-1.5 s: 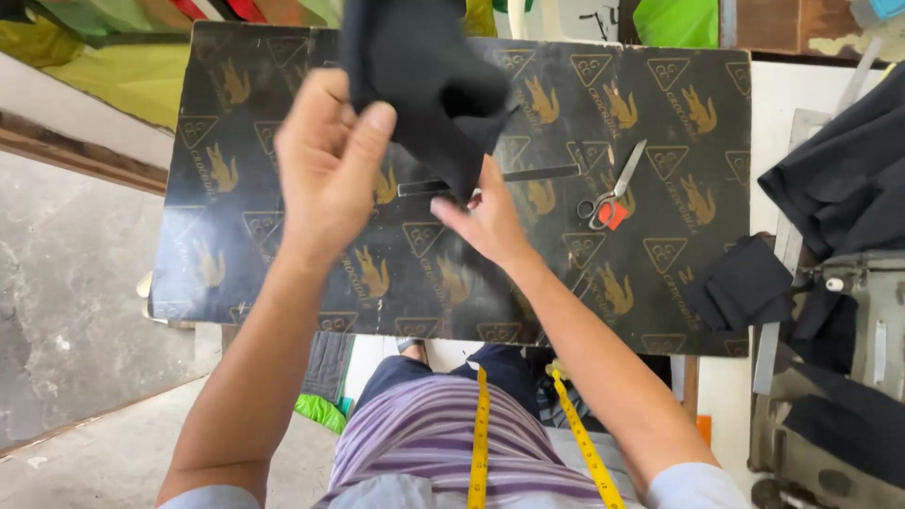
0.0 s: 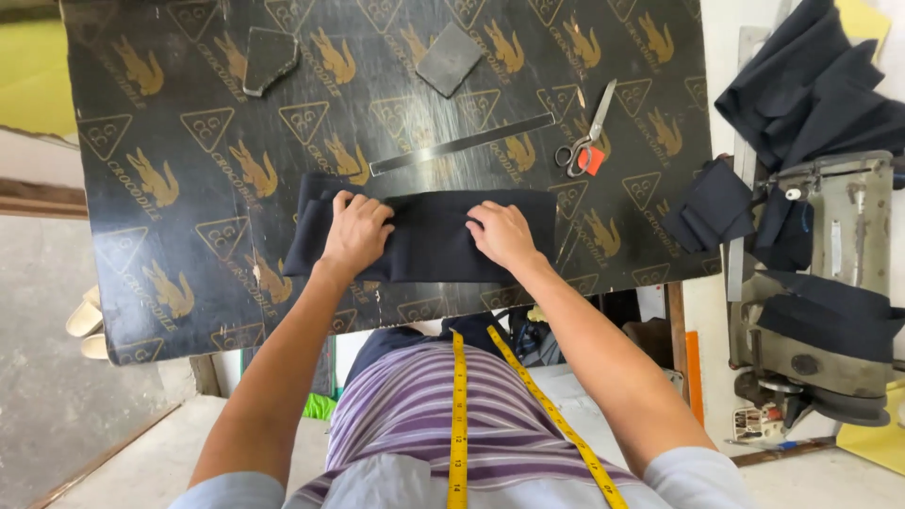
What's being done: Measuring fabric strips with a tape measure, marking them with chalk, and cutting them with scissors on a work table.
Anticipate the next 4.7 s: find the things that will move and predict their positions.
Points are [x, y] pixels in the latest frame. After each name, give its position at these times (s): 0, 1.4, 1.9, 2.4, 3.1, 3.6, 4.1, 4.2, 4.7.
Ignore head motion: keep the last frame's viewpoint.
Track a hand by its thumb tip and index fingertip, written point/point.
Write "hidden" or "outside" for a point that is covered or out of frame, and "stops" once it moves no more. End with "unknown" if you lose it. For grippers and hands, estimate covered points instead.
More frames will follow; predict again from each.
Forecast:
long dark navy fabric strip: [428, 236] [403, 238] [424, 203] [448, 195] [431, 225] [409, 232] stops
yellow tape measure: [458, 421] [458, 421] [458, 421] [458, 421] [458, 421] [458, 421] [458, 421] [458, 421] [508, 403]
left hand: [389, 230]/[385, 216] [314, 246]/[314, 229] [344, 211]/[341, 204] [307, 263]/[313, 249] [249, 213]/[253, 218] [267, 291]/[240, 273] [312, 290]/[268, 271] [328, 293]/[284, 277] [546, 318]/[543, 320]
right hand: [470, 222]/[468, 212] [526, 254]/[525, 252] [613, 140]/[605, 143] [588, 241]/[586, 239] [563, 274]/[568, 262] [510, 281]/[531, 261] [565, 267]/[594, 251] [620, 253]/[656, 245] [591, 181]/[612, 152]

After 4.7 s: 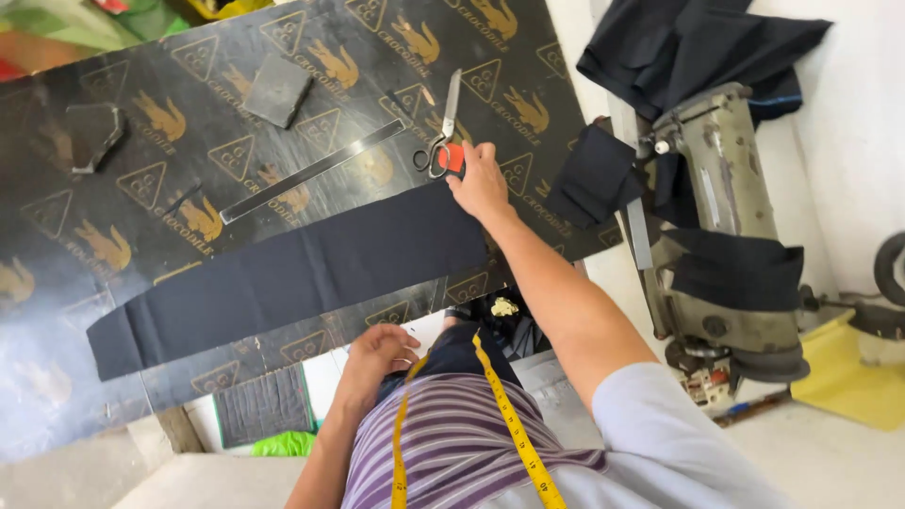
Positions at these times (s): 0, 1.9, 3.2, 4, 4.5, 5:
red tailor's chalk: [451, 158] hidden hidden hidden hidden [509, 223]
yellow tape measure: [400, 431] [213, 410] [450, 407] [453, 359] [460, 344] [458, 334]
left hand: [409, 339]/[413, 340] [46, 286]/[63, 278] [468, 276]/[471, 262] [477, 266]/[467, 244] [485, 270]/[470, 245] [482, 267]/[468, 237]
right hand: [449, 183]/[465, 147] [903, 345]/outside [488, 288]/[495, 289] [482, 291]/[483, 295] [476, 272]/[492, 279] [509, 228]/[511, 217]

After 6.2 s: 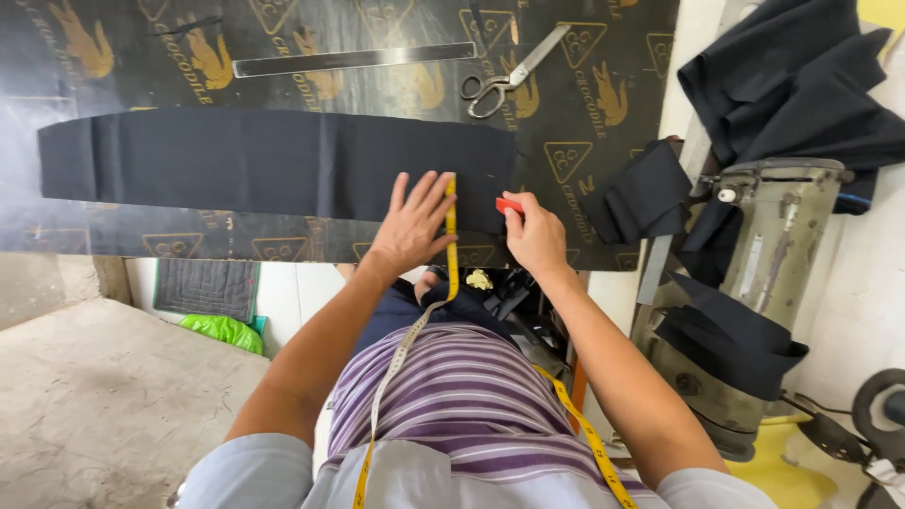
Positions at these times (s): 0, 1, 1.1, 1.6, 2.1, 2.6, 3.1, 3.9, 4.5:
red tailor's chalk: [509, 206] [426, 188] [422, 184] [394, 144] [367, 142] [382, 164] [393, 175] [260, 156] [173, 128]
yellow tape measure: [421, 322] [302, 311] [302, 310] [310, 303] [315, 304] [309, 308] [128, 305] stops
left hand: [458, 239]/[457, 194] [366, 226]/[367, 181] [367, 224]/[368, 179] [367, 221]/[369, 173] [369, 224]/[369, 174] [365, 226]/[364, 178] [209, 222]/[203, 171] [199, 210]/[194, 162] [202, 211]/[193, 158]
right hand: [506, 212]/[507, 200] [424, 193]/[426, 184] [421, 190]/[423, 179] [392, 151]/[394, 137] [367, 148]/[364, 138] [384, 171]/[391, 166] [391, 181]/[397, 175] [255, 164]/[262, 151] [175, 131]/[169, 127]

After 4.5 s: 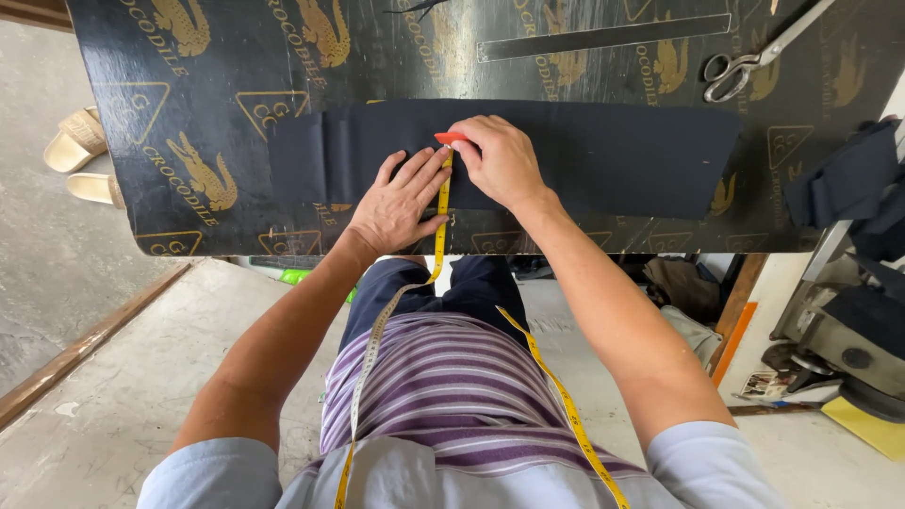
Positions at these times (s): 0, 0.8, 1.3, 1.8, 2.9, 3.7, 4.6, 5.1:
red tailor's chalk: [451, 139] [503, 178] [480, 172] [380, 142] [526, 67] [696, 61] [700, 160] [711, 161]
yellow tape measure: [386, 311] [390, 311] [323, 323] [321, 325] [338, 301] [712, 326] stops
steel ruler: [605, 38] [605, 38] [605, 38] [605, 38] [605, 38] [602, 20] [594, 181] [591, 182]
left hand: [449, 217]/[454, 165] [439, 222]/[442, 171] [335, 217]/[328, 165] [328, 215]/[323, 163] [334, 234]/[319, 205] [588, 208]/[548, 183] [657, 188]/[591, 176] [662, 193]/[586, 180]
right hand: [452, 142]/[447, 138] [503, 186]/[502, 172] [476, 180]/[481, 166] [380, 153]/[381, 139] [529, 64]/[508, 36] [680, 76]/[681, 72] [682, 185]/[674, 171] [712, 171]/[702, 160]

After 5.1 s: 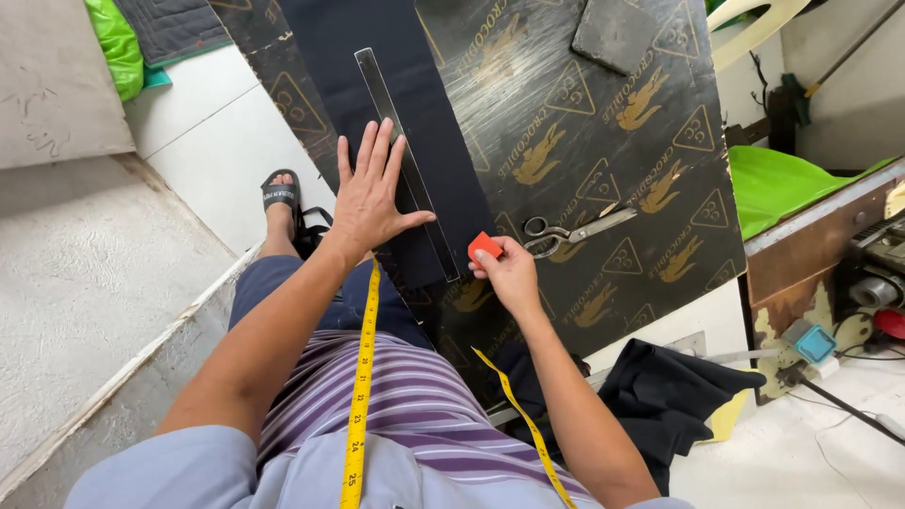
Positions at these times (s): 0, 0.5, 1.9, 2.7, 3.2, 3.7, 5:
red tailor's chalk: [484, 249] [472, 268] [427, 159] [401, 93] [411, 108] outside outside
steel ruler: [407, 165] [411, 164] [404, 157] [396, 145] outside outside outside
left hand: [436, 219]/[404, 138] [435, 220]/[404, 137] [428, 220]/[398, 132] [419, 206]/[388, 115] [360, 41]/outside [355, 32]/outside outside
right hand: [478, 254]/[481, 244] [467, 277]/[472, 272] [418, 160]/[430, 174] [389, 87]/[403, 101] [394, 94]/[402, 97] outside outside

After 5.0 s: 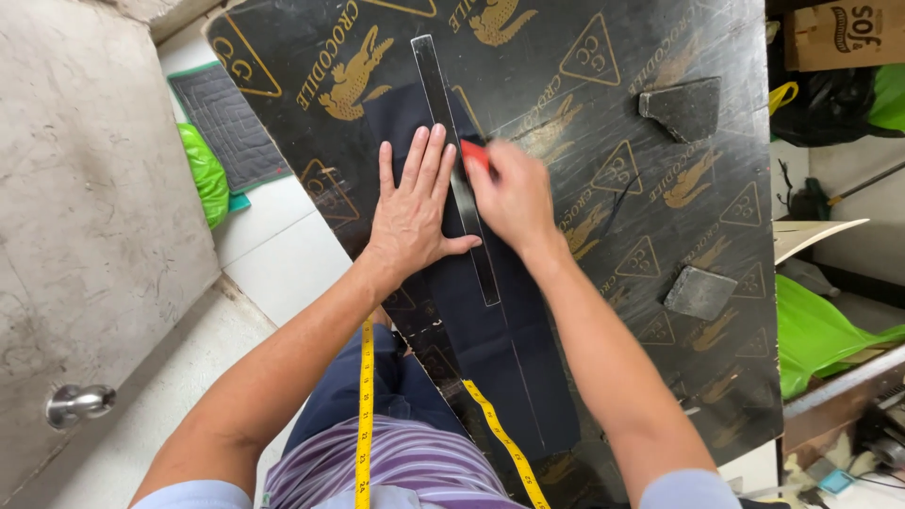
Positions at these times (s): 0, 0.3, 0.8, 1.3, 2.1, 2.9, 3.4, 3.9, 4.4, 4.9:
red tailor's chalk: [475, 154] [524, 40] [618, 361] stops
steel ruler: [455, 170] [461, 181] [554, 213] [577, 288] stops
metal tailor's scissors: [687, 409] [687, 409] [687, 409] [648, 433] [554, 508] [557, 483] [555, 479] [551, 474] [567, 500] [551, 464]
left hand: [476, 245]/[454, 146] [492, 255]/[470, 158] [689, 461]/[734, 428] unknown
right hand: [468, 159]/[484, 173] [530, 53]/[524, 73] [630, 414]/[639, 407] [618, 463]/[626, 463] outside outside outside outside outside outside

